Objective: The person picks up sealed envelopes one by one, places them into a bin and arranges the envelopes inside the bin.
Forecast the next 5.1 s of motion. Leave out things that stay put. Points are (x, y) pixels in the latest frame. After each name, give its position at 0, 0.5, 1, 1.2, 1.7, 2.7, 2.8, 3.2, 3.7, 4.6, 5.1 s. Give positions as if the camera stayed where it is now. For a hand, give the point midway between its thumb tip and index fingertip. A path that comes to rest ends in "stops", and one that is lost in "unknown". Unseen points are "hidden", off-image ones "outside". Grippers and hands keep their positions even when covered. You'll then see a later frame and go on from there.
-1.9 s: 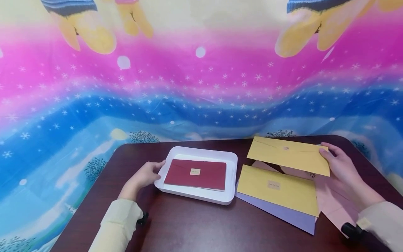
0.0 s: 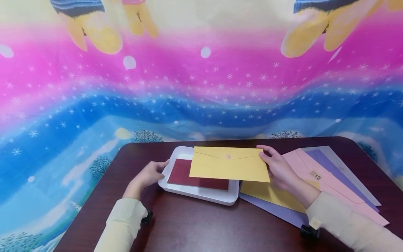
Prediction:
yellow envelope with small round seal: (229, 164) (217, 165) (209, 165) (206, 166) (205, 166) (199, 170) stops
right hand: (260, 149) (248, 151) (240, 151) (237, 152) (234, 153) (226, 156) (226, 156) (225, 156) (231, 154) (234, 153) (245, 151)

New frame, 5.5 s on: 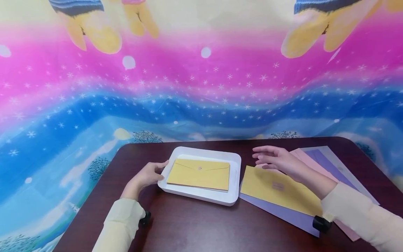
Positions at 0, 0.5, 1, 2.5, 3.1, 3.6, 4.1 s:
yellow envelope with square tan sticker: (280, 190) (280, 190) (280, 190) (281, 188) (285, 183) (283, 182) (285, 176)
right hand: (258, 155) (279, 175) (295, 185) (305, 190) (308, 179) (306, 177) (313, 162)

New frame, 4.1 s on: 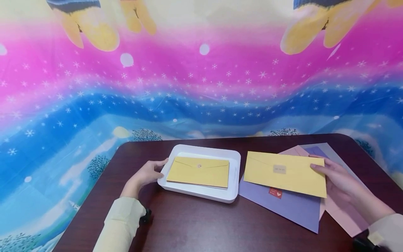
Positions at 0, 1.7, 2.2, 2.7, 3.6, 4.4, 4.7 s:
yellow envelope with square tan sticker: (284, 174) hidden hidden (237, 157) (213, 159) (205, 162) (202, 165)

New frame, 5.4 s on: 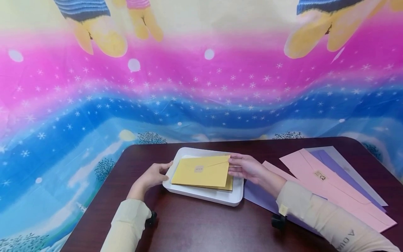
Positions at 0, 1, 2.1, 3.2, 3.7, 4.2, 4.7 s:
purple envelope with red heart sticker: (266, 197) (266, 197) (266, 197) (266, 197) (266, 197) (266, 197) (289, 201)
right hand: (230, 159) (234, 164) (233, 160) (268, 172) (292, 190) (308, 200) (312, 201)

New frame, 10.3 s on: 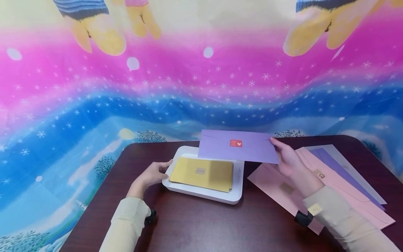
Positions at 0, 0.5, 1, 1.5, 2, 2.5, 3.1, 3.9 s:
purple envelope with red heart sticker: (239, 146) (219, 153) (209, 161) (207, 167) (203, 168) (202, 168) (202, 173) (202, 173)
right hand: (271, 139) (251, 144) (240, 152) (233, 154) (229, 156) (234, 160) (243, 158) (258, 151)

